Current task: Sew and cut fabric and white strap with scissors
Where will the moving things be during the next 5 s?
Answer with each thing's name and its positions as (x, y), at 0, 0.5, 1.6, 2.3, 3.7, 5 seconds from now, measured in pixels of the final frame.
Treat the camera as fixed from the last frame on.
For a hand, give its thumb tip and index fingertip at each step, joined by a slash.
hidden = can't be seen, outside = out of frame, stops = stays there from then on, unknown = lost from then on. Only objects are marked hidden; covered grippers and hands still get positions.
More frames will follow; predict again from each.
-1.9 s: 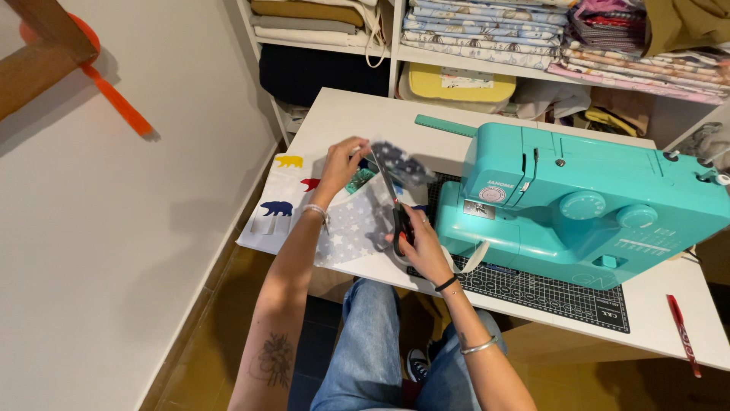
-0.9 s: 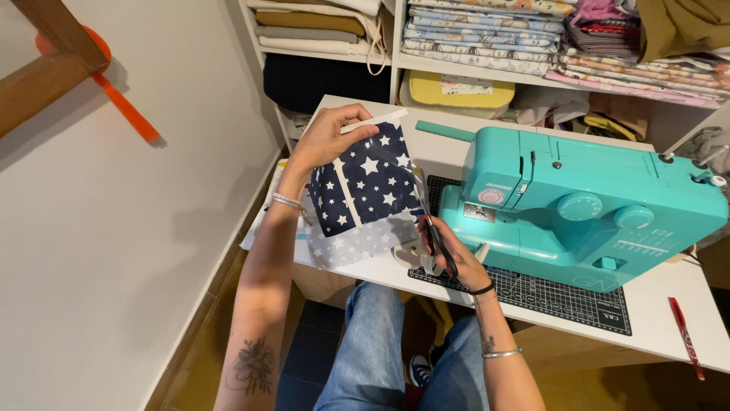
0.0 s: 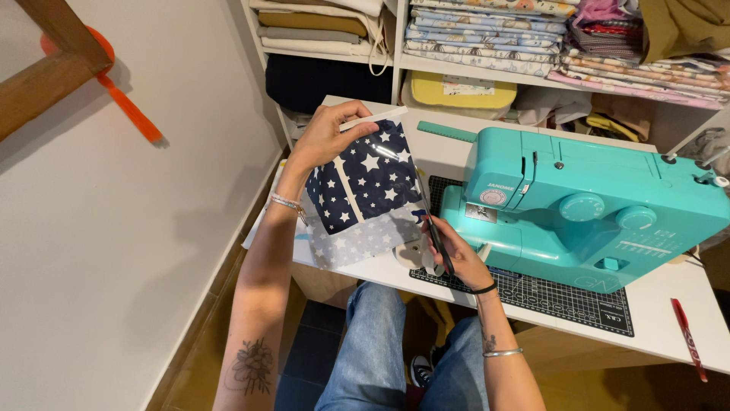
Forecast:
scissors with red and black handles: (430, 223) (430, 221) (429, 213) (424, 202) (419, 197) (430, 207)
navy star-print fabric piece with white strap: (364, 179) (363, 179) (368, 187) (370, 197) (382, 218) (377, 220)
left hand: (378, 124)/(377, 127) (378, 125)/(376, 128) (387, 139)/(383, 141) (394, 153)/(389, 155) (410, 170)/(411, 177) (407, 182)/(404, 184)
right hand: (428, 259)/(426, 217) (426, 257)/(425, 216) (424, 245)/(426, 205) (420, 238)/(422, 198) (400, 226)/(409, 189) (402, 231)/(422, 206)

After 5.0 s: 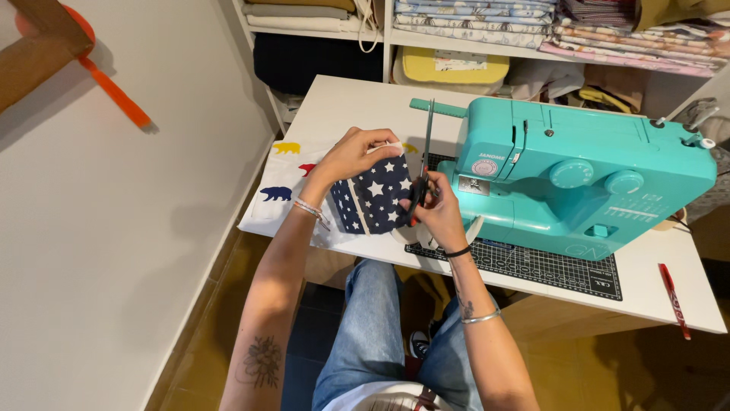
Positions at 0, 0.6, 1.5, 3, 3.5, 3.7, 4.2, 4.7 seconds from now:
scissors with red and black handles: (423, 177) (417, 177) (442, 210) (540, 261) (534, 260) (531, 251) stops
navy star-print fabric piece with white strap: (372, 192) (333, 195) (339, 220) (339, 220) (339, 220) (339, 220) (325, 210) (325, 211)
small green pin container: hidden hidden (383, 156) (451, 139) stops
left hand: (400, 152)/(397, 155) (365, 165)/(367, 160) (388, 172)/(369, 143) (436, 183)/(426, 158) (456, 158)/(458, 157) (458, 152)/(464, 147) (336, 201)/(330, 177) (339, 184)/(336, 180)
right hand: (397, 204)/(416, 178) (402, 202)/(422, 182) (439, 244)/(451, 216) (567, 273)/(549, 258) (543, 264)/(530, 259) (497, 248)/(485, 243) (384, 225)/(390, 188) (345, 198)/(344, 181)

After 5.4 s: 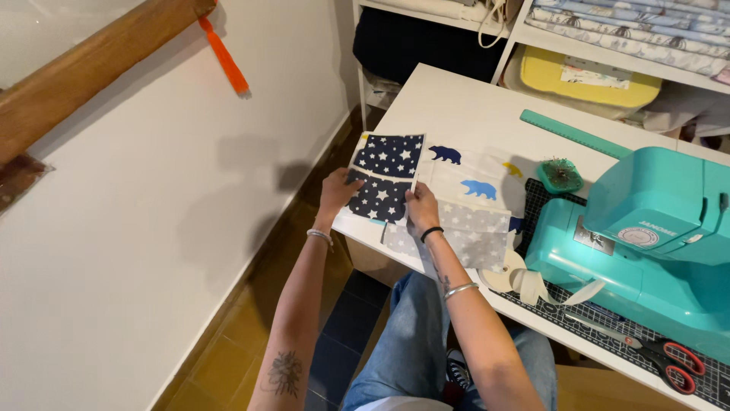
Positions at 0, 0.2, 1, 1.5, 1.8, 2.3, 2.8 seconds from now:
navy star-print fabric piece with white strap: (454, 234) (454, 234) (444, 235) (453, 180) (466, 190) (471, 212) (489, 167)
left hand: (366, 179)/(355, 172) (360, 190)/(345, 179) (363, 190)/(354, 169) (400, 175)/(397, 186) (406, 164)/(438, 170) (460, 197)/(465, 175) (368, 155)/(434, 153)
right hand: (406, 189)/(407, 182) (401, 196)/(410, 182) (424, 215)/(435, 191) (472, 171)/(466, 171) (501, 187)/(485, 179) (499, 198)/(483, 158) (495, 179)/(501, 183)

